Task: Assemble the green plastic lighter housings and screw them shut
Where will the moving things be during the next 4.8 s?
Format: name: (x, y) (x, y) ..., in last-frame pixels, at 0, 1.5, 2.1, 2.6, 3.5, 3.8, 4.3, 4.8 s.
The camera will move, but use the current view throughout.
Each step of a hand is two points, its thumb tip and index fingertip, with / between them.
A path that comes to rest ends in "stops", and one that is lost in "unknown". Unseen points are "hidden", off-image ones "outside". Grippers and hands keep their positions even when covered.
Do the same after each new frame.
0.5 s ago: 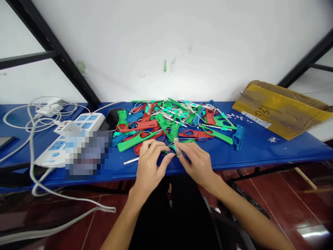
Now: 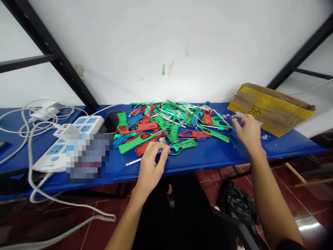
clear lighter fuel tank: (162, 143) (152, 144) (154, 144) (158, 143) (160, 144) (164, 145) (166, 153) (174, 156)
small white plastic ring: hidden hidden hidden hidden hidden (238, 112) (180, 146) (178, 154)
left hand: (167, 148)/(168, 152) (158, 145)/(160, 148) (160, 145)/(162, 148) (164, 146)/(165, 149) (166, 147)/(166, 151) (167, 148)/(167, 148) (169, 154)/(173, 148) (173, 157)/(176, 158)
right hand: (231, 120)/(229, 119) (231, 109)/(233, 108) (231, 116)/(235, 116) (233, 111)/(237, 109) (236, 118)/(240, 117) (238, 111)/(238, 111) (181, 145)/(179, 145) (179, 153)/(178, 153)

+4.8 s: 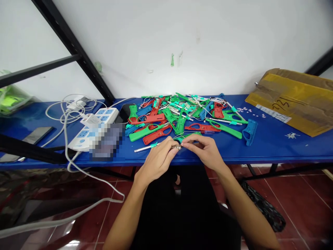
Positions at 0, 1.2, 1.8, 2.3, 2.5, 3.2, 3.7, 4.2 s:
left hand: (176, 148)/(180, 150) (178, 149)/(184, 146) (179, 149)/(184, 144) (178, 152)/(185, 149) (180, 152)/(182, 150) (179, 153)/(180, 151) (181, 152)/(180, 150) (181, 152)/(183, 150)

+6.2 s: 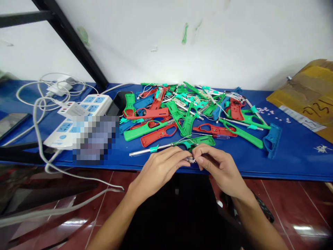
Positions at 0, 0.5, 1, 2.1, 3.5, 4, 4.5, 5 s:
clear lighter fuel tank: (189, 160) (188, 157) (189, 159) (190, 159) (188, 158) (172, 143) (179, 148) (182, 153)
left hand: (188, 163)/(192, 158) (187, 162)/(192, 156) (189, 164)/(193, 157) (190, 164)/(193, 157) (183, 158)/(189, 157) (171, 145)/(177, 144) (178, 151)/(183, 145) (180, 156)/(188, 150)
right hand: (195, 156)/(194, 161) (195, 154)/(194, 160) (195, 156)/(194, 160) (196, 156)/(196, 162) (188, 161)/(187, 169) (198, 150)/(197, 156) (185, 153)/(183, 151) (190, 150)/(185, 153)

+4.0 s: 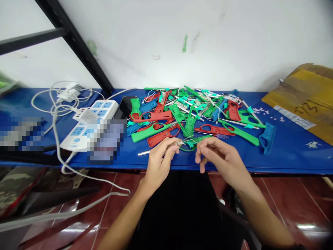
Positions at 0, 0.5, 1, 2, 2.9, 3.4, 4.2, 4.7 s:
clear lighter fuel tank: (177, 143) (184, 147) (187, 152) (184, 145) (174, 148) stops
left hand: (176, 145)/(182, 144) (183, 150)/(187, 145) (185, 155)/(192, 149) (183, 146)/(187, 143) (179, 147)/(183, 143) stops
right hand: (202, 149)/(200, 154) (191, 152)/(188, 150) (195, 149)/(190, 152) (195, 140)/(188, 136) (196, 110)/(193, 107) (192, 109)/(187, 105) (219, 101)/(208, 101) (205, 106)/(201, 109)

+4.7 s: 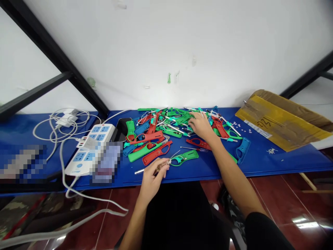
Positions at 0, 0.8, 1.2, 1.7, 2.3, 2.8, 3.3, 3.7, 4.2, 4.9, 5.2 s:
clear lighter fuel tank: (162, 165) (162, 167) (162, 166) (169, 169) (164, 168) (165, 168) stops
left hand: (167, 165)/(170, 161) (167, 164)/(170, 161) (169, 165)/(171, 161) (175, 170)/(177, 164) (172, 167)/(173, 163) (173, 168)/(174, 164) (174, 169)/(175, 164) stops
right hand: (189, 124)/(187, 126) (191, 124)/(189, 125) (187, 124)/(186, 120) (186, 125)/(187, 120) (195, 124)/(193, 124) (194, 124)/(192, 124) (193, 124)/(192, 125) (188, 125)/(190, 121) (188, 126)/(189, 123) (190, 125)/(193, 123) (187, 124)/(191, 119)

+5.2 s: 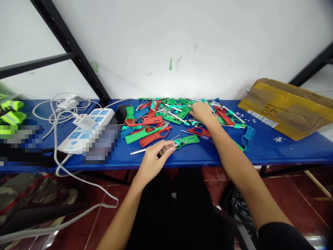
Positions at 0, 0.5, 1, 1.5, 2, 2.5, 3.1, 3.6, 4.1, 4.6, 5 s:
clear lighter fuel tank: (165, 149) (166, 149) (168, 148) (176, 149) (175, 151) (174, 161) (172, 150) (166, 148) (168, 150) (171, 150) (173, 150)
small metal valve piece: hidden hidden (183, 121) (180, 147) (180, 151) (197, 138) (187, 142) (184, 144) (181, 146) (178, 148) (178, 149)
left hand: (174, 148)/(176, 145) (174, 148)/(176, 145) (176, 148)/(178, 146) (175, 151)/(180, 152) (174, 153)/(179, 156) (173, 157)/(179, 164) (176, 150)/(179, 150) (174, 146)/(176, 146) (177, 149)/(177, 149) stops
right hand: (189, 113)/(192, 109) (186, 112)/(189, 108) (187, 123)/(180, 123) (183, 149)/(177, 148) (182, 151)/(180, 155) (198, 138)/(194, 140) (192, 141)/(188, 143) (180, 165)/(177, 157) (183, 155)/(179, 156) (181, 149)/(177, 149) (181, 151)/(177, 151)

